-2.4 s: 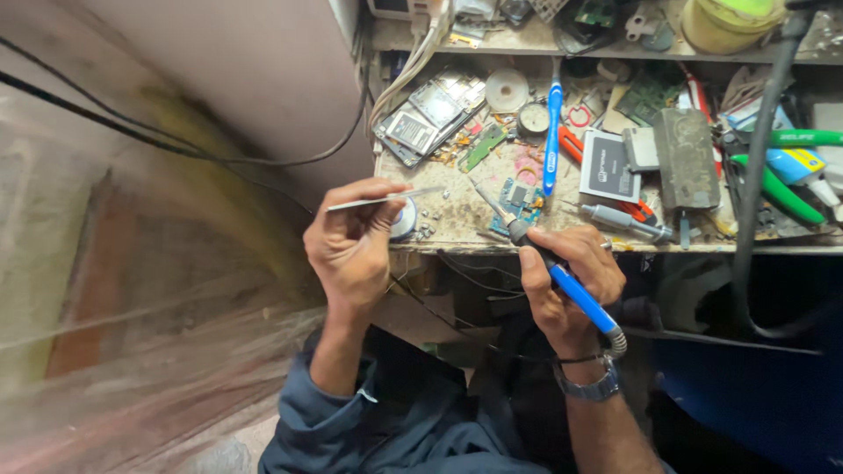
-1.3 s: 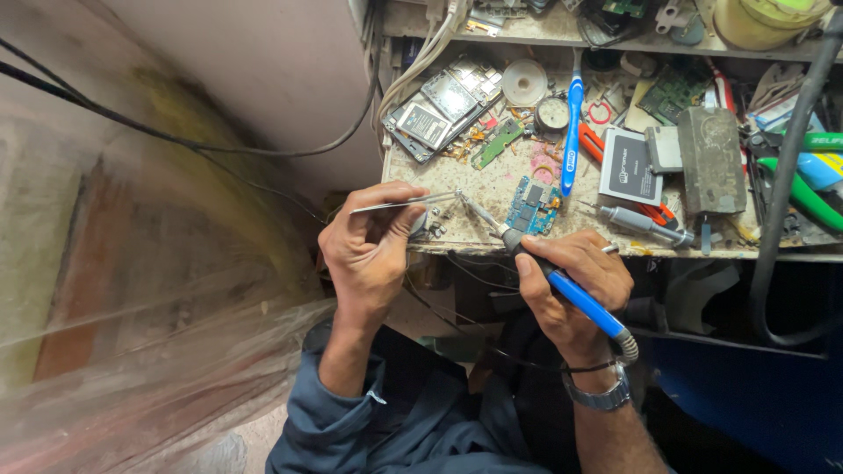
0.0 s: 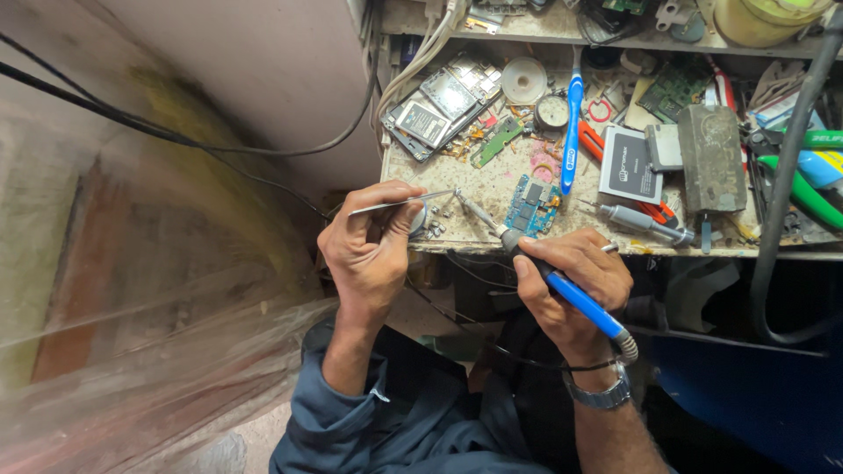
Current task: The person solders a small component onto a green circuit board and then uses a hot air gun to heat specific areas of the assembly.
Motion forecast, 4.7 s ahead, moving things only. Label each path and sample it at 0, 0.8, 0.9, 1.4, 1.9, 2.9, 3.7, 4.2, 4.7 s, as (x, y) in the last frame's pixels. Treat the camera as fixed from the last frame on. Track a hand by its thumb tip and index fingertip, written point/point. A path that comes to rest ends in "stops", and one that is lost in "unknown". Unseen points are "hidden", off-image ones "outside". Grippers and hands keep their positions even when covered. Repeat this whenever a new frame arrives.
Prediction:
metal tweezers: (400, 201) (400, 202) (401, 201) (398, 201) (399, 202) (397, 202) (406, 192) (636, 117) (681, 205)
blue-handled soldering iron: (544, 269) (546, 269) (544, 269) (550, 266) (549, 268) (550, 268) (583, 264) (768, 370) (655, 353)
left hand: (418, 201)/(406, 192) (419, 202)/(404, 192) (417, 202)/(405, 190) (418, 199)/(403, 190) (419, 201)/(405, 189) (418, 199)/(405, 187) (422, 186)/(392, 154) (653, 127)/(617, 73) (575, 395)/(570, 360)
right hand: (522, 258)/(527, 241) (524, 255)/(531, 238) (524, 256)/(529, 240) (530, 254)/(537, 238) (526, 257)/(533, 240) (529, 254)/(534, 237) (556, 254)/(568, 227) (744, 364)/(766, 339) (622, 330)/(651, 317)

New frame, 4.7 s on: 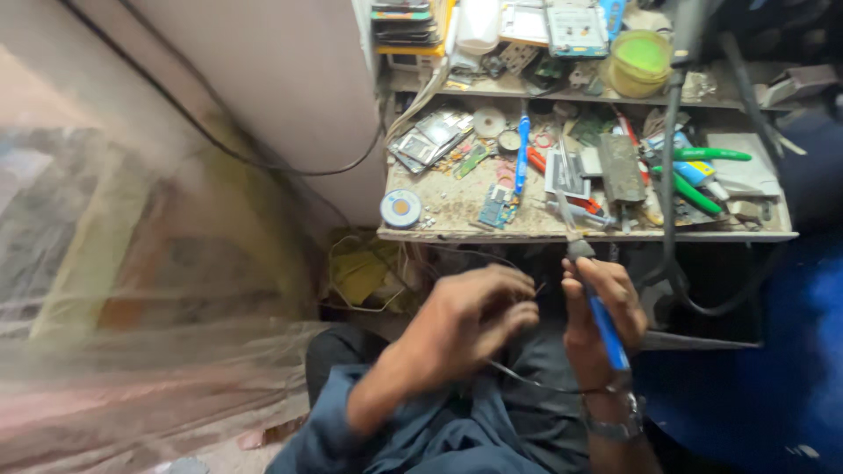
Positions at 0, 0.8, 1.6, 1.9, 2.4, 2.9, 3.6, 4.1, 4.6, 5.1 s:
blue-handled soldering iron: (590, 290) (297, 334) hidden hidden hidden hidden hidden hidden hidden hidden
small blue-green circuit board: (497, 207) (497, 207) (497, 207) (497, 207) (497, 207) (497, 207) (478, 207) (478, 219) (480, 231) (477, 230)
left hand: (534, 322)/(526, 295) (298, 333)/(279, 313) outside outside outside (435, 207)/(435, 191) (418, 199)/(419, 189) (452, 247)/(454, 241) (460, 243)/(467, 247) (460, 245)/(467, 251)
right hand: (565, 279)/(582, 262) (324, 330)/(305, 298) unknown

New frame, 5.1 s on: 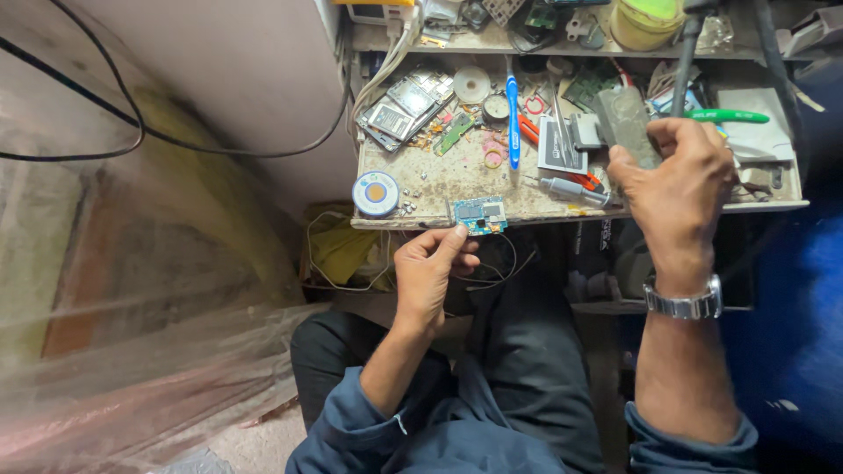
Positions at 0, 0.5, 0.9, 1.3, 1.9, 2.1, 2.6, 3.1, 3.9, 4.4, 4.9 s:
small blue-green circuit board: (478, 216) (478, 220) (473, 214) (472, 206) (471, 195) (471, 195) (471, 195) (475, 193) (483, 201) stops
grey rectangular block: (628, 128) (504, 189) (485, 185) (489, 174) (494, 161) (494, 161) (494, 161) (494, 161) (506, 171) (498, 174) (490, 167)
left hand: (460, 231)/(468, 237) (461, 231)/(468, 238) (456, 237)/(463, 240) (418, 301)/(423, 300) (405, 344)/(399, 335) (403, 348)/(398, 339) (399, 345)/(397, 337) (399, 345)/(397, 336) (456, 233)/(467, 202) (460, 241)/(468, 208) (456, 241)/(460, 215)
right hand: (611, 157)/(648, 135) (505, 220)/(526, 184) (474, 184)/(472, 172) (423, 169)/(423, 166) (483, 215)/(490, 207) (480, 219)/(485, 210) (478, 218)/(482, 212) (479, 218)/(489, 195) (514, 200)/(524, 163) (508, 206)/(520, 162) (498, 227)/(495, 201)

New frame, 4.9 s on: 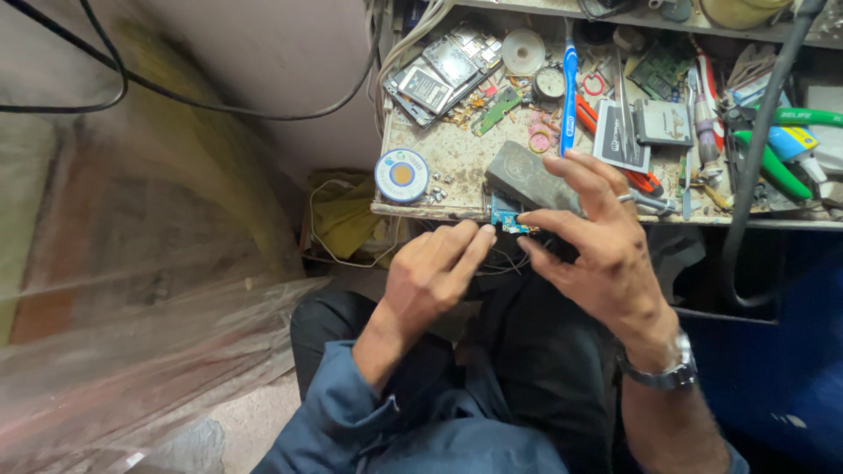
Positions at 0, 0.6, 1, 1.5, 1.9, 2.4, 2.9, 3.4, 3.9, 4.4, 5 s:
left hand: (477, 253)/(488, 226) (397, 322)/(393, 310) (382, 329)/(378, 317) stops
right hand: (529, 244)/(531, 216) (520, 235)/(518, 218) (515, 236)/(513, 218) unknown

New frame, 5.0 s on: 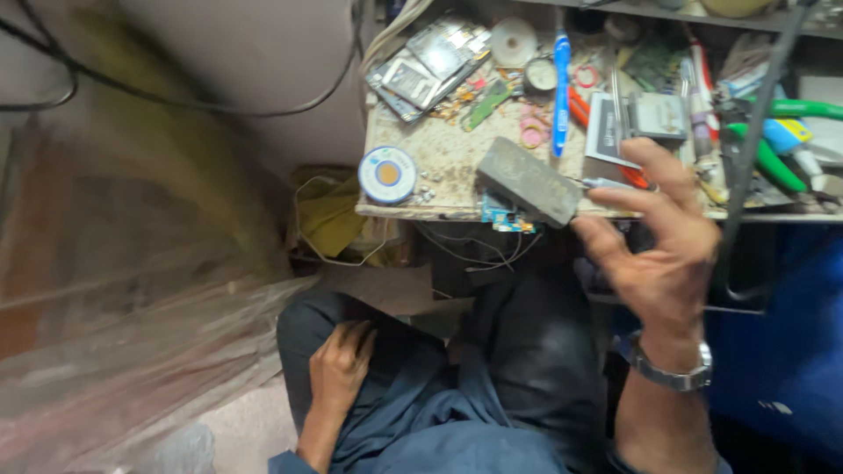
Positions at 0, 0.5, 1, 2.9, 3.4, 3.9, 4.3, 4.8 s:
metal tweezers: (616, 99) (632, 103) (646, 108) hidden hidden hidden (318, 374) (326, 364)
left hand: (370, 334)/(367, 324) (372, 350)/(369, 339) (391, 367)/(388, 352) unknown
right hand: (578, 220)/(602, 191) (620, 138)/(647, 146) (649, 135)/(661, 123) outside outside outside outside outside

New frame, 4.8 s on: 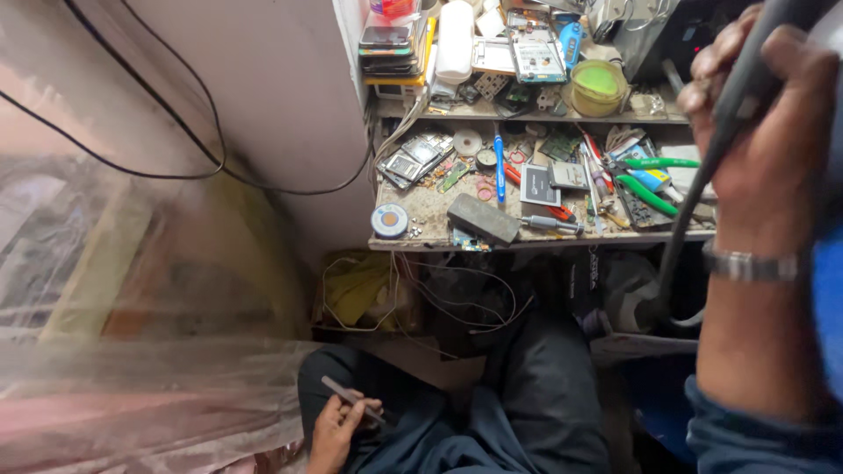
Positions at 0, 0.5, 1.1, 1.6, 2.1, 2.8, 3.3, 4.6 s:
metal tweezers: (350, 399) (364, 284) (421, 201) (430, 199) (438, 200) (436, 200) (436, 201) (429, 200)
hot air gun with black hose: (761, 63) (541, 286) (465, 287) stops
left hand: (359, 401)/(362, 393) (382, 290)/(374, 278) (439, 211)/(431, 200) (448, 210)/(441, 199) (455, 212)/(450, 205) (456, 214)/(450, 206) (455, 215)/(449, 207) (447, 215)/(443, 206)
right hand: (764, 43)/(751, 49) (500, 284)/(515, 288) (446, 285)/(456, 277) (443, 272)/(452, 264) (443, 273)/(451, 265) (441, 274)/(449, 269) (441, 275)/(448, 272) (440, 274)/(446, 265)

